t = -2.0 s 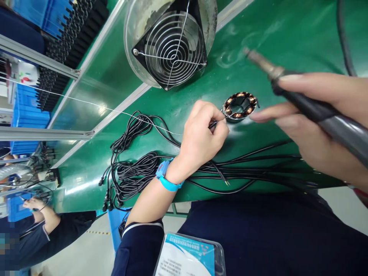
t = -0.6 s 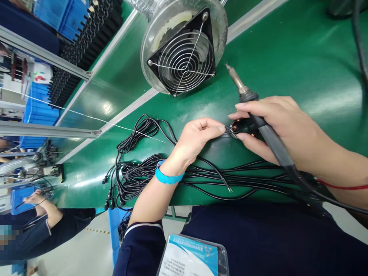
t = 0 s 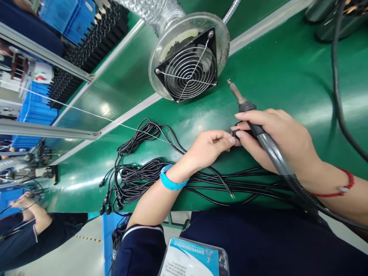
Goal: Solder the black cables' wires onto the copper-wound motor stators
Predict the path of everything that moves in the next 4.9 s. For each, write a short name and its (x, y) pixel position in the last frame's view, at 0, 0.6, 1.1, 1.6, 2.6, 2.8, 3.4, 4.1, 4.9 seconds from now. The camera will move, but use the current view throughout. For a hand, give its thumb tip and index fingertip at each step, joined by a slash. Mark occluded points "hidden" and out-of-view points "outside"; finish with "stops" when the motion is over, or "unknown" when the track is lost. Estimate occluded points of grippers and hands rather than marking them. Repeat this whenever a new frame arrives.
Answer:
soldering iron: (260, 134) (276, 131) (268, 142) outside (256, 142) (241, 145) (251, 139) (262, 133) (285, 130)
copper-wound motor stator: (241, 134) (175, 112) stops
copper-wound motor stator: hidden hidden hidden outside (227, 145) (224, 146) (234, 139) (241, 131) (243, 127)
black power cable: hidden hidden hidden hidden hidden hidden hidden (139, 173) (131, 179)
thin silver solder wire: (115, 123) (86, 116) (105, 117) (105, 116) (107, 87) (105, 101) (102, 113) (102, 123) (100, 102)
left hand: (238, 138)/(237, 147) (152, 101)/(162, 104) (233, 141)/(222, 141) (235, 149)/(233, 151) (207, 136)/(206, 142) (220, 131)/(216, 138) (225, 131)/(222, 142) (234, 157)/(235, 157) (239, 147)/(220, 147)
right hand: (238, 131)/(232, 118) (247, 131)/(241, 111) (241, 134)/(230, 123) outside (238, 148)/(227, 139) (229, 149)/(219, 136) (230, 146)/(225, 131) (242, 138)/(231, 122) (243, 135)/(244, 109)

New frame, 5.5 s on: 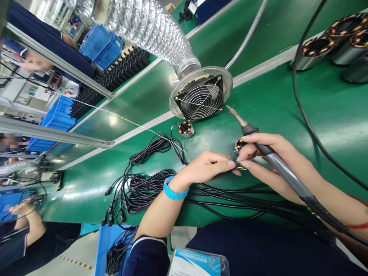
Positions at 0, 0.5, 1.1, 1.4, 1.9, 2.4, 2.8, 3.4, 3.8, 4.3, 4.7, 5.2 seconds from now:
soldering iron: (268, 153) (293, 145) (293, 161) (292, 162) (292, 162) (285, 153) (268, 147) (259, 148) (265, 146) (260, 147) (299, 174) (294, 180)
black power cable: (151, 184) (153, 180) (157, 176) (157, 175) (158, 174) (157, 175) (156, 176) (154, 176) (153, 179) (153, 180) (155, 178) (157, 176)
thin silver solder wire: (132, 122) (135, 119) (141, 121) (142, 122) (144, 122) (143, 122) (141, 121) (138, 123) (138, 121) (137, 123) (138, 123) (144, 126)
left hand: (244, 165)/(236, 178) (231, 145)/(225, 149) (230, 145)/(224, 150) (230, 145)/(225, 151) (229, 145)/(226, 150) (229, 144)/(225, 149) (228, 144)/(225, 148) (229, 145)/(226, 150) (229, 153)/(227, 158) (231, 153)/(227, 155) stops
right hand: (242, 160)/(240, 141) (277, 149)/(273, 131) (282, 162)/(279, 160) (278, 161)/(277, 161) (277, 161)/(276, 160) (267, 156)/(261, 137) (244, 149)/(240, 125) (240, 149)/(234, 133) (242, 146)/(239, 127) (241, 146)/(236, 129) (279, 174)/(280, 172) (272, 177)/(269, 172)

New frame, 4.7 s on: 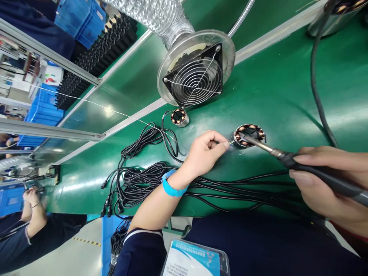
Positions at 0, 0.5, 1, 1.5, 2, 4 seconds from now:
soldering iron: (308, 167) (300, 174) (306, 170) (274, 145) (257, 148) (299, 181)
thin silver solder wire: (121, 113) (128, 116) (130, 118) (124, 116) (119, 118) (129, 121)
right hand: (283, 167)/(284, 164) (274, 171)/(271, 164) (272, 166)/(275, 160) (247, 142)/(240, 120) (240, 145)/(232, 132) (277, 179)/(275, 175)

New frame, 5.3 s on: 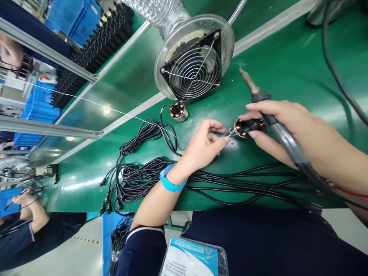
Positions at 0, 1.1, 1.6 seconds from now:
soldering iron: (275, 126) (261, 140) (267, 133)
copper-wound motor stator: (249, 127) (246, 136) (244, 136)
thin silver solder wire: (118, 111) (120, 115) (110, 102)
left hand: (231, 138)/(226, 134) (250, 137)/(232, 142) (241, 139)/(233, 145)
right hand: (250, 131)/(240, 111) (242, 138)/(229, 126) (245, 132)/(235, 121)

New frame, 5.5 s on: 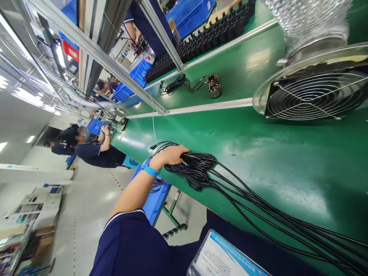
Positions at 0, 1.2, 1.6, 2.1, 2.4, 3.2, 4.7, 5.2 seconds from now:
soldering iron: hidden hidden outside outside (362, 185) outside hidden hidden
copper-wound motor stator: hidden hidden outside (356, 173) (333, 177) (338, 177) (361, 177) (361, 177)
black power cable: (195, 160) (191, 136) (191, 136) (191, 136) (191, 136) (191, 136) (195, 135) (195, 135)
bundle of black power cables: (195, 171) (179, 164) stops
thin silver solder wire: (154, 126) (200, 110) (199, 104) (192, 108) (196, 107) (198, 110) (213, 105) (213, 103)
left hand: (182, 158)/(189, 153) (284, 182)/(285, 181) (287, 160)/(290, 163) (297, 159)/(293, 164) (320, 161)/(309, 165) (307, 180)/(294, 183) (313, 188)/(298, 182) (309, 185)/(303, 195)

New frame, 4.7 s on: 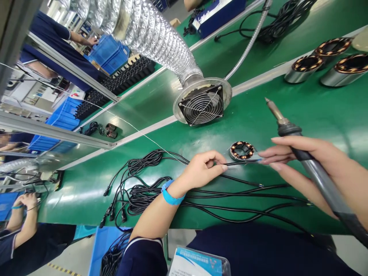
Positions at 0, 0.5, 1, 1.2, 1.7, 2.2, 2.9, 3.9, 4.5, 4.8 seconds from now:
soldering iron: (302, 155) (290, 148) (277, 155) (271, 158) (264, 155) (288, 165) (280, 168) (254, 155) (251, 154) (250, 155)
thin silver solder wire: (141, 133) (139, 132) (138, 139) (137, 135) (133, 143) (136, 144) (137, 143) (135, 141) (135, 138) (144, 130)
left hand: (230, 168)/(224, 167) (226, 168)/(229, 176) (235, 165)/(237, 173) (239, 162)/(236, 177) (244, 161)/(232, 166) (227, 154)/(222, 158) (225, 153)/(222, 157) (225, 152)/(221, 155) (223, 154)/(221, 157) (227, 159)/(228, 163)
right hand: (272, 165)/(267, 140) (258, 156)/(263, 136) (249, 160)/(250, 143) (244, 163)/(244, 143) (244, 158)/(241, 139) (272, 165)/(275, 162) (270, 169)/(270, 165) (234, 154)/(229, 137) (233, 156)/(228, 139) (233, 155)/(227, 139)

